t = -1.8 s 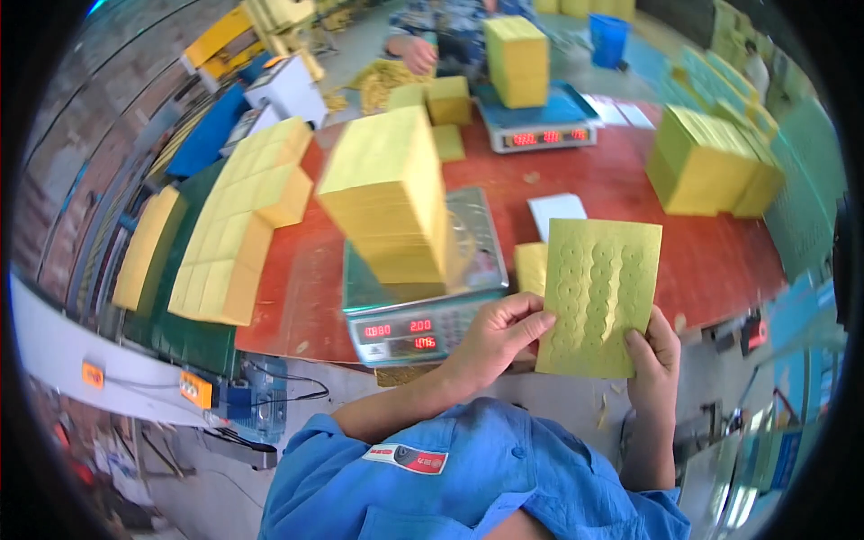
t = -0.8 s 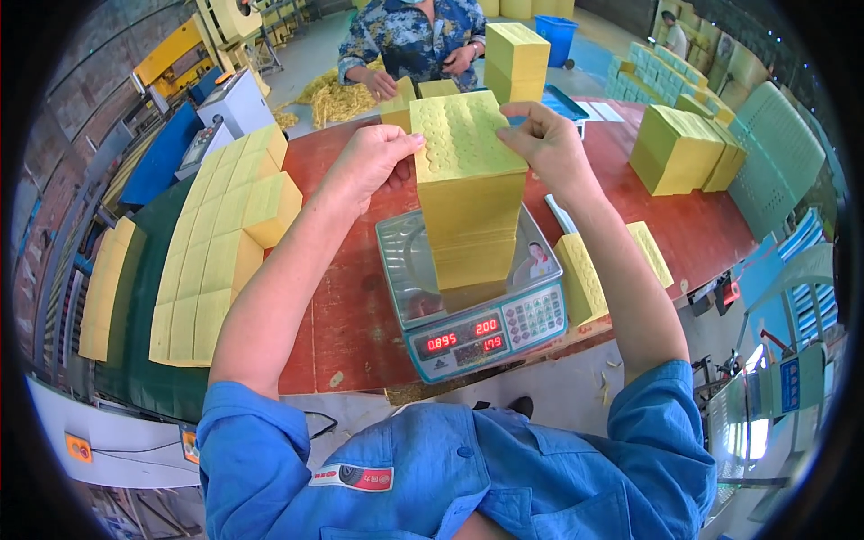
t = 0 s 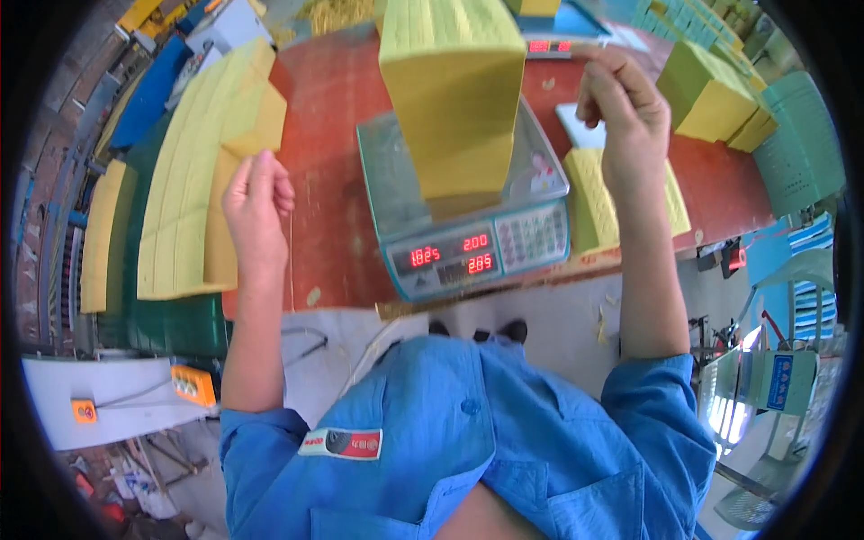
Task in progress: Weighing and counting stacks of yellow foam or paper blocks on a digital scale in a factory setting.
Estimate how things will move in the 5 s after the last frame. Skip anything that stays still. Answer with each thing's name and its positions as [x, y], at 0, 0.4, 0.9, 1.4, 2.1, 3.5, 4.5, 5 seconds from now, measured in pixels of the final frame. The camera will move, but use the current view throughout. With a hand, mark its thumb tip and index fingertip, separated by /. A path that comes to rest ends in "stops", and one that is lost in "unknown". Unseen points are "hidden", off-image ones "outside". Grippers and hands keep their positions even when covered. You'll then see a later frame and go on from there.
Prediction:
tall stack of yellow paper: [454, 105] [454, 105] [454, 105] [446, 110] [432, 127] [650, 82] [668, 95] [668, 95]
left hand: [265, 151]/[283, 178] [279, 184]/[301, 208] [283, 153]/[307, 164] [396, 32]/[421, 53] [380, 60]/[407, 78] [660, 59]/[648, 69] [511, 53]/[487, 51] [235, 198]/[247, 196]
right hand: [590, 71]/[574, 56] [581, 107]/[560, 95] [561, 94]/[543, 84] [505, 81]/[480, 82] [498, 219]/[472, 222] [676, 137]/[665, 132] [638, 143]/[621, 129] [255, 117]/[253, 105]

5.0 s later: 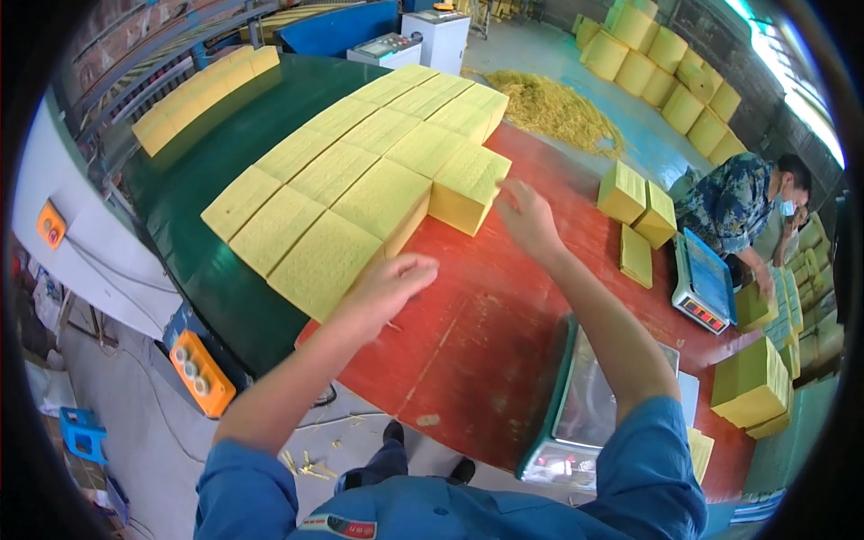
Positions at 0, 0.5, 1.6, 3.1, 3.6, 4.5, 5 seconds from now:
block of yellow paper: [468, 186] [469, 208] [455, 332] [648, 377] [633, 380] [634, 407] [634, 407]
block of yellow paper: [324, 263] [324, 263] [324, 263] [324, 263] [324, 263] [399, 398] [418, 404]
left hand: [434, 275]/[434, 272] [412, 323]/[421, 312] [432, 319]/[431, 295] [639, 361]/[647, 351] [529, 388]/[533, 382] [403, 384]/[416, 353] [354, 411]/[377, 413]
right hand: [498, 201]/[500, 185] [474, 170]/[493, 166] [453, 305]/[471, 275] [691, 401]/[699, 381] [655, 378]/[662, 353] [426, 400]/[428, 359] [437, 399]/[444, 366]

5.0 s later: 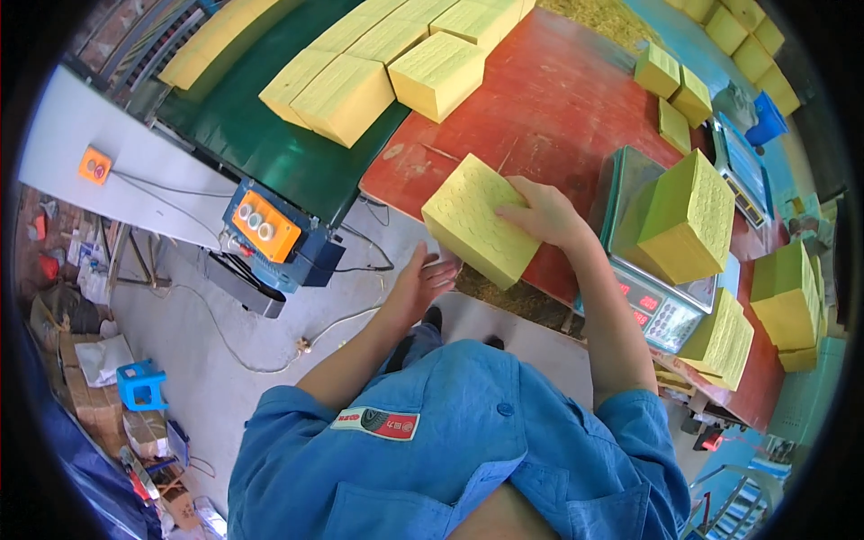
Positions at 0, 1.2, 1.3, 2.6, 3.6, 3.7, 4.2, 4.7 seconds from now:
block of yellow paper: [686, 219] [686, 219] [686, 219] [671, 230] [677, 216] stops
block of yellow paper: [482, 220] [744, 186] [749, 186] [726, 182] stops
left hand: [419, 241]/[440, 253] [736, 141]/[718, 137] [748, 140]/[728, 143] [697, 160]/[693, 161] [528, 262]/[537, 267] [542, 264]/[550, 268] [550, 263]/[559, 270] [662, 324]/[659, 332]
right hand: [500, 213]/[505, 188] [756, 213]/[734, 195] [760, 212]/[740, 195] [737, 221]/[719, 198] [680, 371]/[669, 351] [680, 369]/[670, 350] [672, 367]/[665, 352] [643, 363]/[637, 349]

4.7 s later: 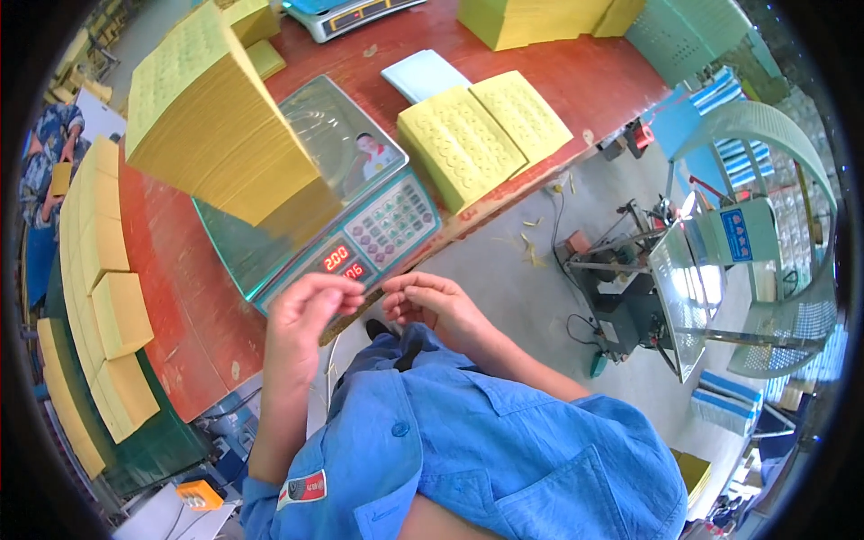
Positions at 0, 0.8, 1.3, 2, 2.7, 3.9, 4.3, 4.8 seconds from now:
thin sheaf of yellow embossed paper: [521, 115] [542, 104] [570, 137] [193, 26] [190, 57] hidden hidden hidden
left hand: [333, 291]/[351, 289] [533, 156]/[534, 147] [559, 190]/[561, 181] [126, 90]/[141, 110] [144, 88]/[146, 110] [111, 226]/[137, 243] [158, 196]/[188, 215] [71, 210]/[80, 206]
right hand: [411, 289]/[391, 287] [573, 209]/[559, 204] [582, 158]/[567, 161] outside [236, 22]/[233, 4] [396, 58]/[370, 58] [434, 72]/[410, 75] [409, 96]/[392, 99]

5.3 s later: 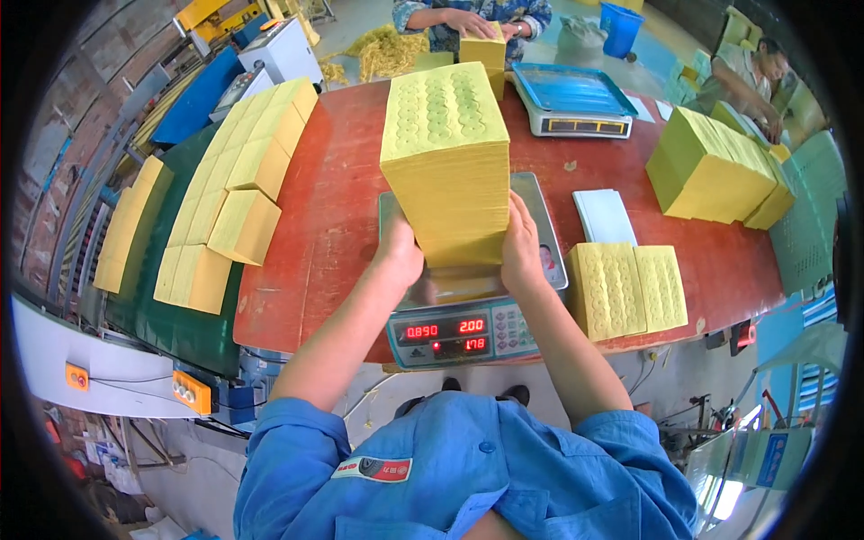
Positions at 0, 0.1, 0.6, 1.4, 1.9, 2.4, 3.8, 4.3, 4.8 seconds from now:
block of yellow paper: [462, 236] [462, 249] [475, 296] [666, 273] [740, 298] [782, 297] [774, 241] stops
block of yellow paper: [447, 151] [454, 161] [469, 204] [622, 194] [747, 249] [796, 263] [790, 225] stops
left hand: [413, 190]/[426, 186] [418, 205]/[431, 198] [370, 182]/[421, 186] [566, 182]/[578, 165] [760, 252]/[750, 256] [779, 280]/[798, 256] [760, 265]/[774, 257] [402, 267]/[394, 248] [226, 228]/[220, 221]
right hand: [507, 200]/[494, 189] [515, 217]/[501, 205] [534, 310]/[532, 292] [686, 303]/[660, 279] [750, 301]/[739, 297] [744, 319]/[749, 319] [748, 275]/[744, 270] [640, 297]/[642, 306] [241, 252]/[232, 242]

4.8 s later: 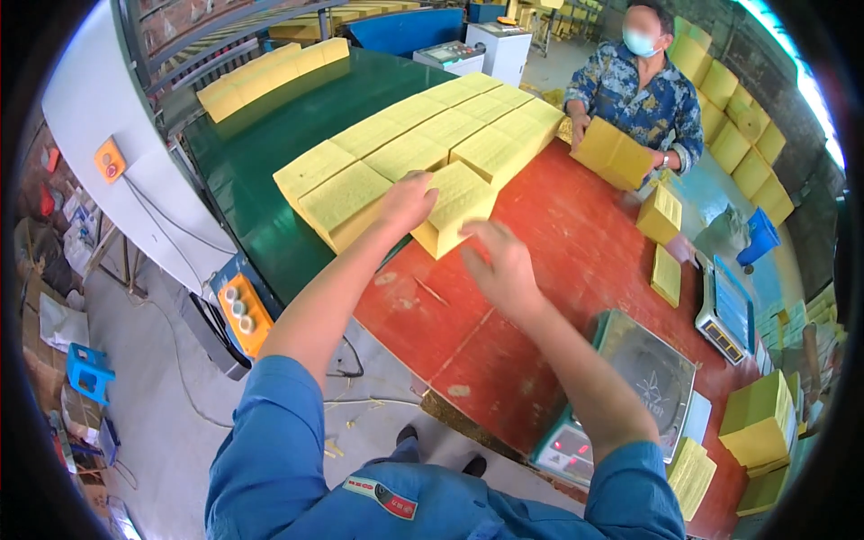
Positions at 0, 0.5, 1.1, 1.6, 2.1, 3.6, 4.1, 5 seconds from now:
block of yellow paper: [454, 207] [466, 256] [480, 403] [674, 371] [652, 391] [665, 391] [665, 391] [657, 397]
block of yellow paper: [491, 155] [491, 155] [491, 155] [491, 155] [491, 155] [442, 311] [405, 349] [427, 357]
left hand: [435, 194]/[430, 178] [457, 253]/[457, 228] [452, 405]/[454, 369] [632, 380]/[641, 378] [596, 399]/[604, 417] [383, 353]/[382, 347] [356, 350]/[391, 353] [399, 374]/[418, 359]
right hand: [473, 253]/[473, 235] [483, 257]/[495, 236] [473, 453]/[465, 426] [690, 401]/[699, 378] [664, 416]/[672, 390] [461, 297]/[463, 314] [431, 349]/[439, 362] [695, 426]/[701, 408]

